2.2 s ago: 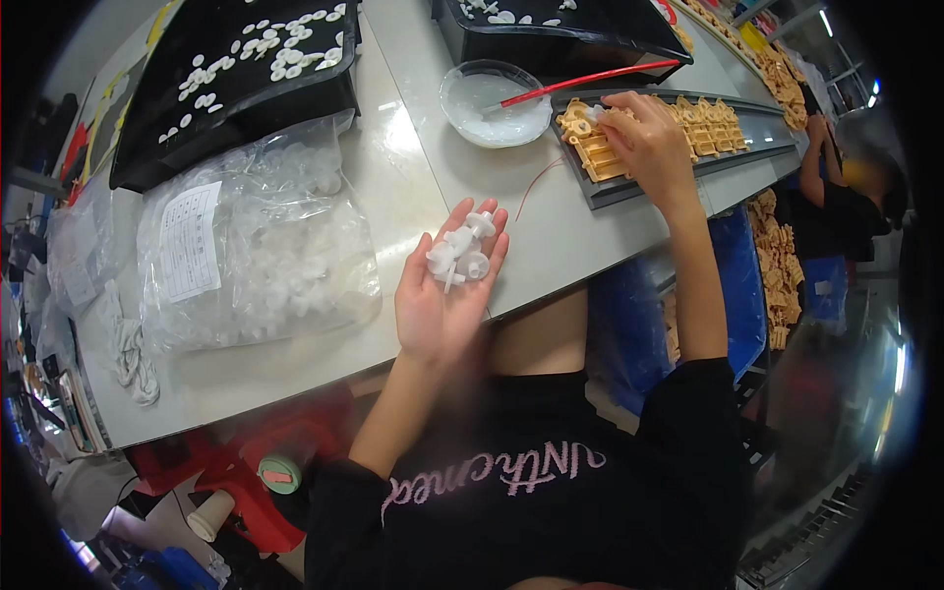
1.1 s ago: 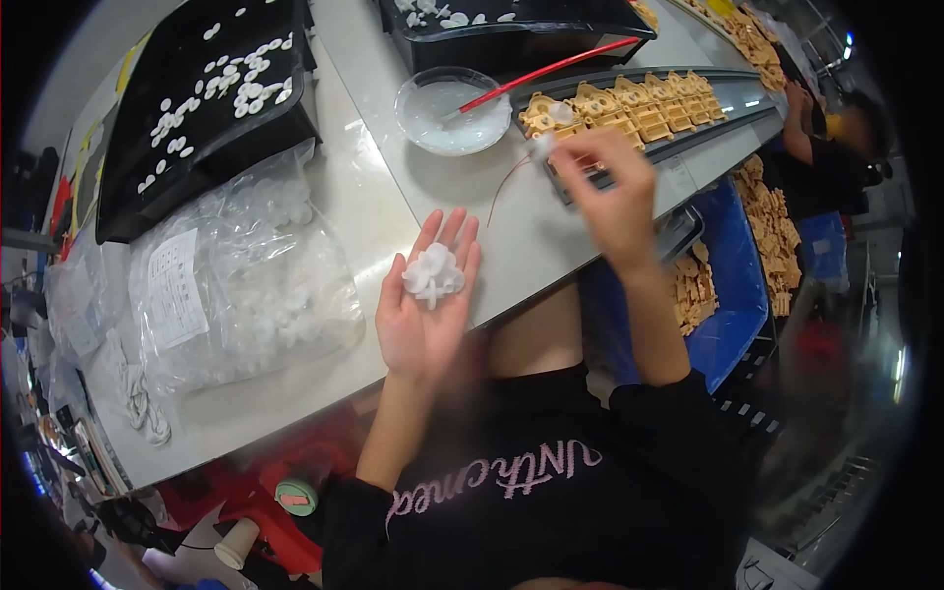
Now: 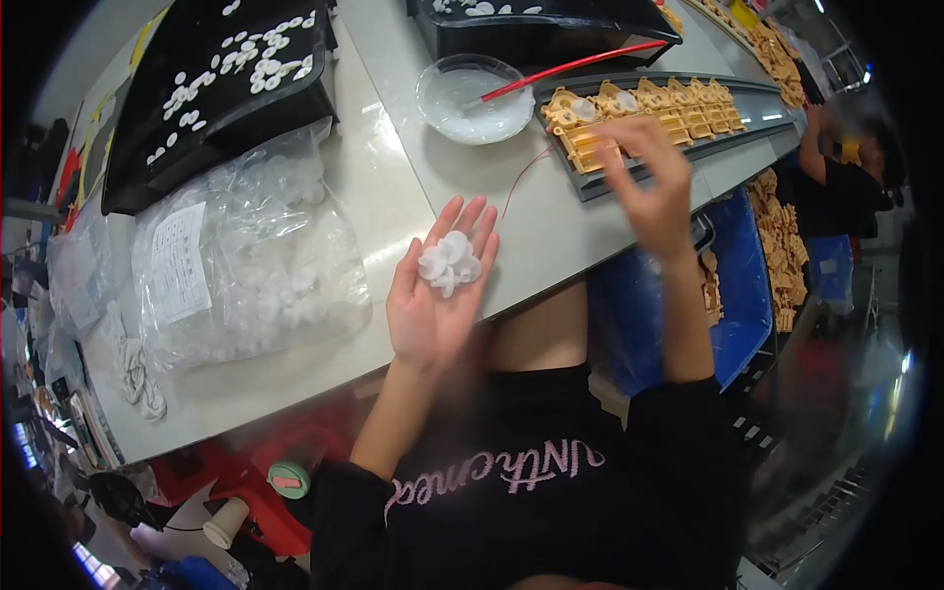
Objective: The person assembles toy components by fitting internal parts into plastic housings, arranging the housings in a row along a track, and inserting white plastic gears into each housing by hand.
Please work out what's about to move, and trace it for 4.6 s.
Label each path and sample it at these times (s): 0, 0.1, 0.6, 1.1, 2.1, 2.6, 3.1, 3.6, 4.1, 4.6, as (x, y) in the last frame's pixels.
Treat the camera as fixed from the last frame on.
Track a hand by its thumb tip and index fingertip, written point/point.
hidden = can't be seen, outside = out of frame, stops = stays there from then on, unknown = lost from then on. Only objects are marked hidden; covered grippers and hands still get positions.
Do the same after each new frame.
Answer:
white plastic gear: hidden hidden (522, 172) (668, 92) (660, 97) stops
white plastic gear: hidden hidden hidden hidden hidden (495, 254) (699, 89) (688, 95) stops
white plastic gear: hidden hidden hidden hidden hidden hidden hidden hidden (443, 284) (720, 103)
right hand: (601, 155)/(598, 135) (527, 226)/(518, 198) (554, 185)/(554, 169) (676, 98)/(678, 94) (578, 192)/(570, 163) (517, 259)/(511, 232) (702, 92)/(704, 90) (699, 89)/(702, 78) (478, 296)/(455, 280) (720, 114)/(722, 109)

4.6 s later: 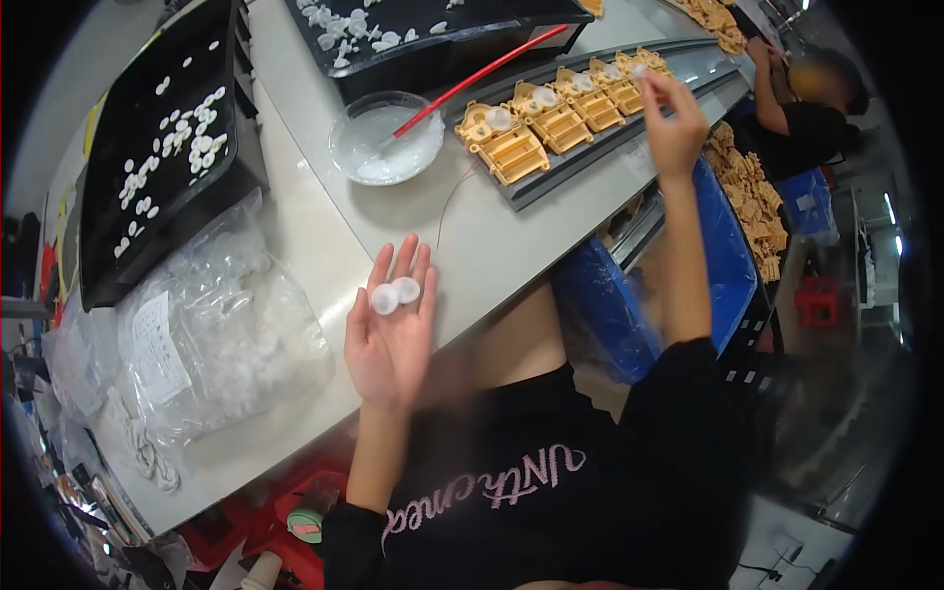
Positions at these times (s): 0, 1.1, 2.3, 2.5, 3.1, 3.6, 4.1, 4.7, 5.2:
white plastic gear: hidden hidden (646, 100) (670, 77) (657, 57) (658, 58) (660, 61) hidden hidden
left hand: (357, 289)/(388, 245) (361, 287)/(389, 241) (288, 299)/(281, 263) (345, 297)/(347, 261) (370, 287)/(384, 254) (373, 285)/(388, 258) (374, 284)/(389, 257) (380, 291)/(390, 264) (397, 311)/(401, 279)
right hand: (642, 84)/(643, 78) (492, 230)/(475, 202) (654, 108)/(658, 102) (678, 79)/(680, 78) (661, 57)/(663, 56) (661, 59)/(663, 59) (661, 57)/(661, 52) outside (396, 26)/(414, 6)

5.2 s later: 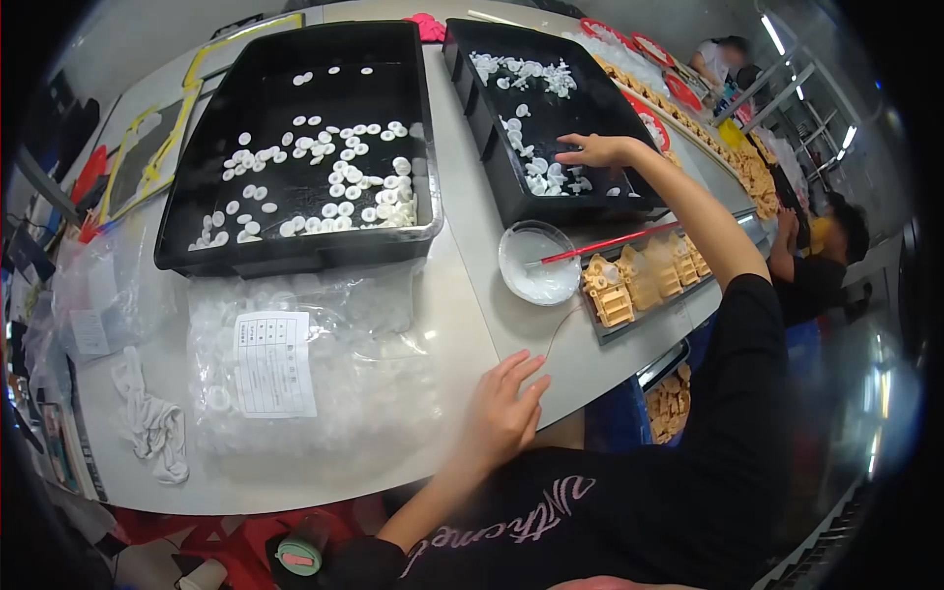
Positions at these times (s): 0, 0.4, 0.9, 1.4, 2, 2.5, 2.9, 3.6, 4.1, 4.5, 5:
handful of white gears with shafts: (555, 177) (552, 174) (549, 169) (545, 164) (548, 283) (526, 343) (537, 331) (553, 344) (562, 353) stops
white gear with shaft: hidden hidden hidden hidden hidden hidden hidden (662, 294) (611, 259) stops
left hand: (529, 402)/(546, 381) (535, 409)/(551, 388) (535, 411)/(551, 390) (535, 409)/(548, 391) (488, 341)/(540, 324) (512, 321)/(540, 311) (544, 312)/(572, 301) (551, 321)/(572, 314) (560, 327)/(582, 323) unknown
right hand: (557, 161)/(564, 141) (529, 194)/(515, 165) (538, 193)/(520, 158) (535, 170)/(534, 157) (554, 316)/(537, 289) (557, 374)/(534, 354) (584, 365)/(577, 351) (664, 301)/(667, 295) (616, 274)/(619, 268) (615, 275)/(615, 270) (613, 282)/(614, 275)

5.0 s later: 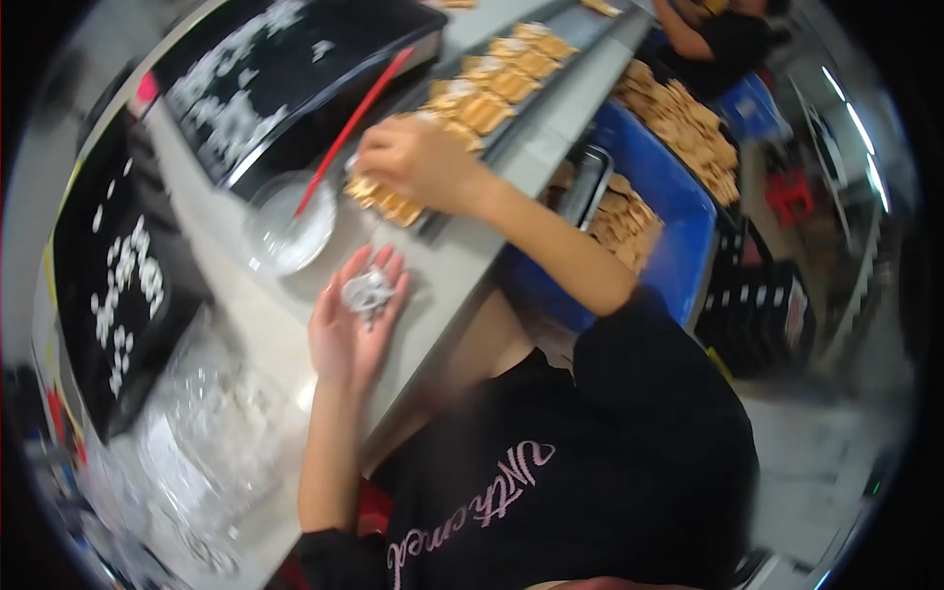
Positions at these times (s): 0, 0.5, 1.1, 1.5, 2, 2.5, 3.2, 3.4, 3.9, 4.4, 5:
white gear with shaft: hidden hidden hidden hidden hidden hidden hidden hidden (358, 287) (349, 274) (403, 113)
right hand: (372, 179)/(369, 170) (382, 174)/(377, 169) (371, 174)/(371, 165) (368, 176)/(364, 170) (367, 174)/(356, 171) (365, 169)/(365, 165) (375, 174)/(369, 171) (374, 179)/(364, 173) (369, 302)/(348, 292) (365, 286)/(348, 279) (407, 123)/(405, 116)

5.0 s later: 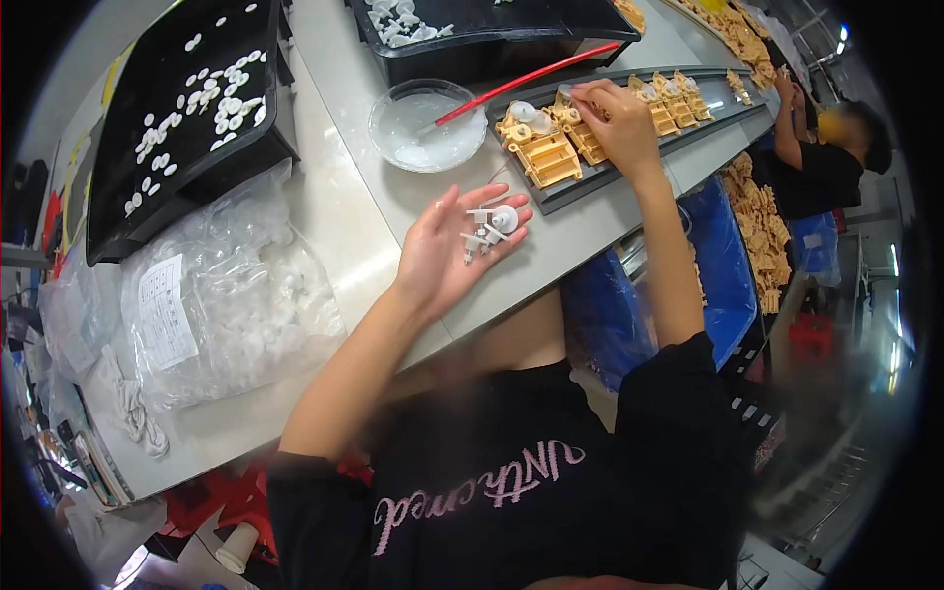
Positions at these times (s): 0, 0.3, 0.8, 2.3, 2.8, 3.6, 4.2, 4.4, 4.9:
white gear with shaft: hidden hidden hidden (510, 215) (628, 80) (608, 86) stops
white gear with shaft: hidden hidden hidden hidden hidden hidden (495, 236) (589, 150) (645, 83)
right hand: (579, 101)/(580, 95) (578, 107)/(578, 100) (576, 105)/(573, 97) (527, 226)/(520, 209) (636, 87)/(637, 85) (620, 96)/(614, 85) (519, 234)/(515, 221) (599, 155)/(601, 142) (649, 82)/(650, 76)

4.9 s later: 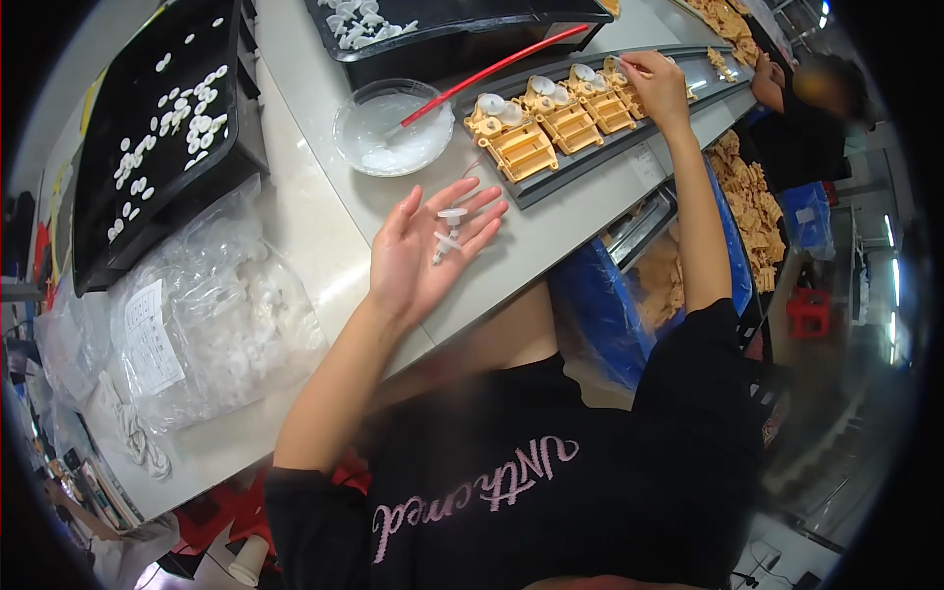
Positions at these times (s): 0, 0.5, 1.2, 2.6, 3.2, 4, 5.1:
white gear with shaft: (451, 215) hidden hidden (646, 59) stops
right hand: (625, 63)/(626, 57) (621, 61)/(623, 57) (633, 65)/(624, 56) (649, 60)/(650, 57) (647, 61)/(641, 57) (650, 68)/(639, 56) (645, 58)/(647, 56)

